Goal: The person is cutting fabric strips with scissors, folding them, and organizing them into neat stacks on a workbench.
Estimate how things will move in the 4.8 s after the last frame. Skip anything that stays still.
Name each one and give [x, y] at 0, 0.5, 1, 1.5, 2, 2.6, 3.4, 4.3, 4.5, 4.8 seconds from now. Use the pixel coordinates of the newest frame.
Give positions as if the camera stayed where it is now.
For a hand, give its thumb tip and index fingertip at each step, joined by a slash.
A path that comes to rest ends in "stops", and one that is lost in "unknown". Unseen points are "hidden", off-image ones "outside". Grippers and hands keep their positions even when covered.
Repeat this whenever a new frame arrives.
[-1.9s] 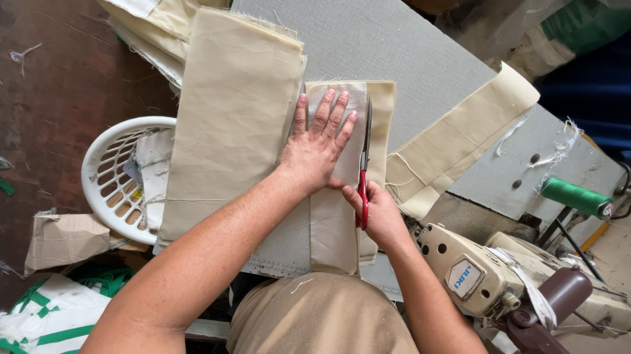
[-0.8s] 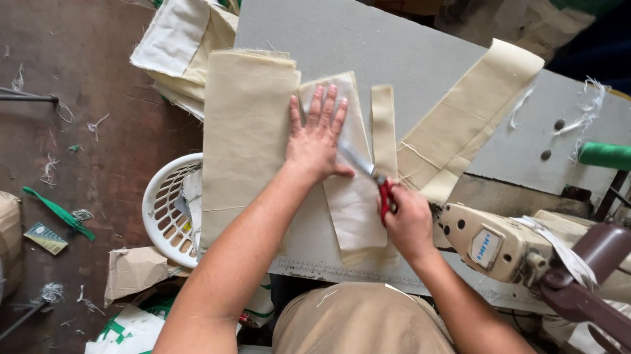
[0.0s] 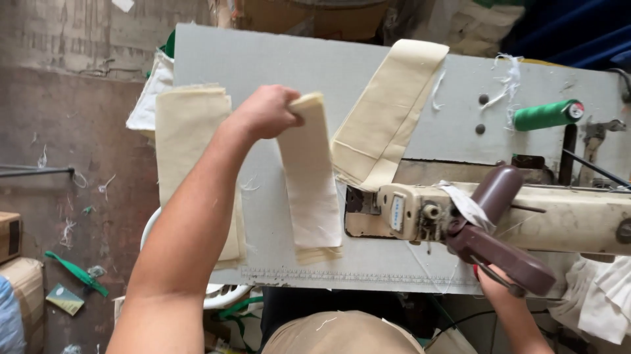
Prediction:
red-handled scissors: [476, 269] [498, 253] [473, 254] [464, 254] stops
white fabric strip: [312, 177] [388, 115] [399, 112] stops
narrow bundle of beige fabric strips: [313, 181] [396, 120] [405, 114] stops
folded beige fabric panel: [192, 162] [192, 162] [192, 162] [203, 172] [193, 179] [194, 185] [285, 213] [290, 176] [288, 175] [285, 172]
left hand: [297, 121]/[288, 119] [412, 69]/[413, 19] [338, 164]/[328, 135] [222, 236]/[222, 236] [224, 235]/[227, 230] [202, 248]/[201, 231] [255, 151]/[244, 138] [275, 98]/[272, 102] stops
right hand: [468, 256]/[480, 270] [461, 258]/[473, 269] [452, 274]/[463, 259] [269, 242]/[272, 242] [227, 243]/[241, 223] [257, 227]/[260, 228] [338, 249]/[341, 245] [348, 236]/[349, 241] stops

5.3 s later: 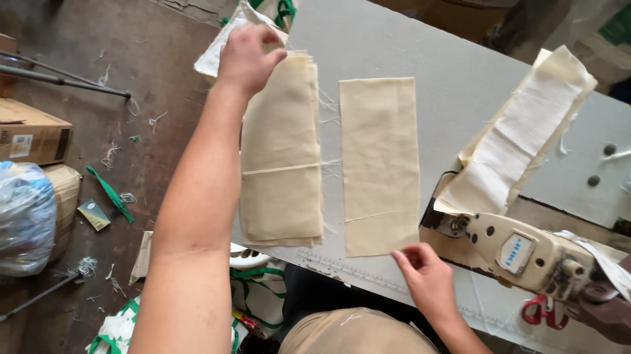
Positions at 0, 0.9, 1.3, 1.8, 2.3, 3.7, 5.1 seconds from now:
folded beige fabric panel: [281, 149] [330, 207] [387, 186] [383, 168] [381, 167] [376, 168] [376, 168]
folded beige fabric panel with hem band: hidden hidden [281, 154] [281, 154] [281, 154] [265, 196] [267, 191]
left hand: [285, 53]/[278, 44] [346, 230]/[339, 226] [391, 93]/[387, 96] [375, 89]/[379, 89] [377, 91]/[377, 84] [272, 129]/[270, 127] [249, 128]/[245, 127]
right hand: [395, 254]/[400, 259] [318, 229]/[316, 205] [424, 254]/[430, 244] [418, 235]/[427, 230] [418, 231]/[426, 226] [288, 151]/[288, 138] [283, 135]/[282, 126]

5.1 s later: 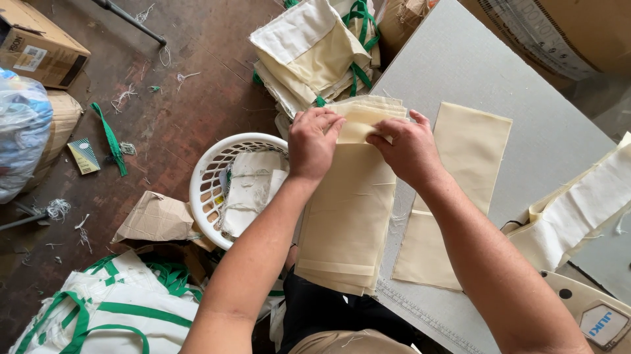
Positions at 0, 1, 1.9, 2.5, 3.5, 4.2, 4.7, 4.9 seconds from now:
folded beige fabric panel: hidden hidden hidden hidden outside [435, 240] [462, 233] [459, 228]
folded beige fabric panel with hem band: [347, 192] [351, 190] [357, 187] [357, 182] outside [472, 244] [501, 333] outside
left hand: [343, 121]/[341, 119] [368, 142]/[367, 139] [370, 128]/[372, 126] [355, 130]/[365, 132] unknown
right hand: [371, 138]/[372, 128] [382, 138]/[391, 103] [394, 128]/[397, 119] [380, 124]/[394, 119] [552, 332]/[509, 262] [488, 310]/[471, 309] outside [510, 347]/[525, 334]

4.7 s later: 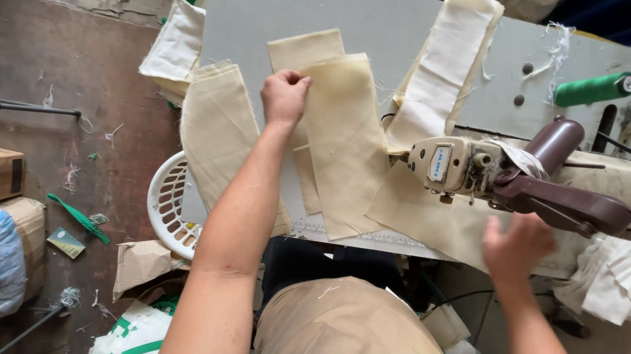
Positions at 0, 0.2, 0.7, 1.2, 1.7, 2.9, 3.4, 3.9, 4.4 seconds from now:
folded beige fabric panel: [345, 146] [340, 143] [342, 141] [336, 133] [327, 118] [318, 118] [318, 118] [318, 118] hidden
folded beige fabric panel with hem band: [439, 216] [468, 224] [476, 227] [476, 227] [476, 227] [476, 227] [444, 217] [396, 247] [318, 124]
left hand: [306, 79]/[305, 79] [296, 80]/[295, 78] [296, 81]/[293, 79] [286, 53]/[281, 57] [285, 42]/[279, 47] [263, 43]/[254, 34] [410, 193]/[404, 174] [365, 233]/[381, 224] [293, 41]/[301, 43]
right hand: [497, 223]/[518, 212] [438, 223]/[445, 206] [385, 207]/[397, 208] [390, 198]/[389, 196] [375, 185]/[376, 186] [397, 196]/[402, 196] [450, 226]/[466, 203] [407, 277]/[405, 253] [361, 187]/[364, 183]

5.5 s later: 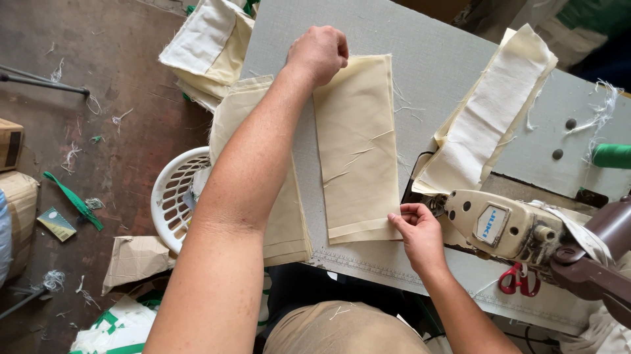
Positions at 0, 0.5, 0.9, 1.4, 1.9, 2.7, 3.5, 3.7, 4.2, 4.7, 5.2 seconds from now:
red-handled scissors: [520, 276] [520, 276] [520, 276] [520, 276] [520, 276] [520, 276] [520, 276] [520, 276] [521, 267] [483, 307] [398, 286]
white fabric strip: [484, 114] [484, 114] [494, 118] [412, 316] [361, 159] [347, 151] [346, 143] stops
folded beige fabric panel with hem band: [357, 149] [371, 144] stops
left hand: [338, 60]/[344, 63] [491, 76]/[487, 59] [537, 35]/[540, 35] unknown
right hand: [390, 215]/[398, 211] [416, 254]/[419, 254] [433, 268]/[432, 265] [410, 330]/[377, 263] [386, 236]/[390, 223] [373, 224]/[379, 223] [379, 231]/[388, 224] [478, 267]/[489, 263] [514, 284]/[530, 271] [474, 325]/[464, 325] [392, 305]/[400, 317]

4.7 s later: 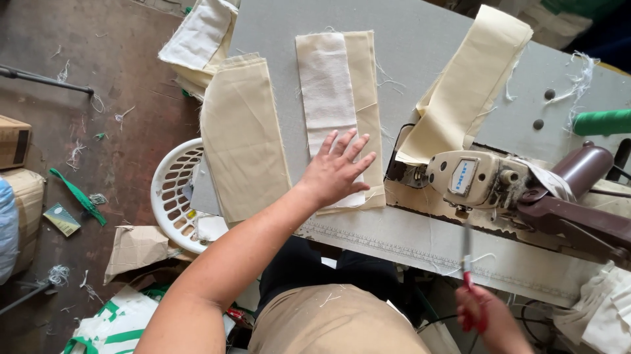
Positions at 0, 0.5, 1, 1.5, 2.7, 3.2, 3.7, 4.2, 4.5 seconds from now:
red-handled scissors: [468, 275] [381, 253] [393, 272] [369, 245] [367, 219] [363, 202] [364, 191] [363, 179] [362, 164]
left hand: [368, 190]/[374, 154] [358, 186]/[357, 132] [353, 189]/[354, 132] [352, 199]/[353, 133] [351, 201]/[350, 128] [355, 198]/[348, 129] [342, 134]/[340, 59] stops
right hand: [459, 292]/[451, 294] [375, 272]/[384, 284] [388, 297]/[400, 305] [355, 263]/[368, 272] [355, 238]/[363, 251] [347, 221]/[361, 236] [351, 210]/[363, 223] [349, 200]/[362, 213] [345, 184]/[359, 198]

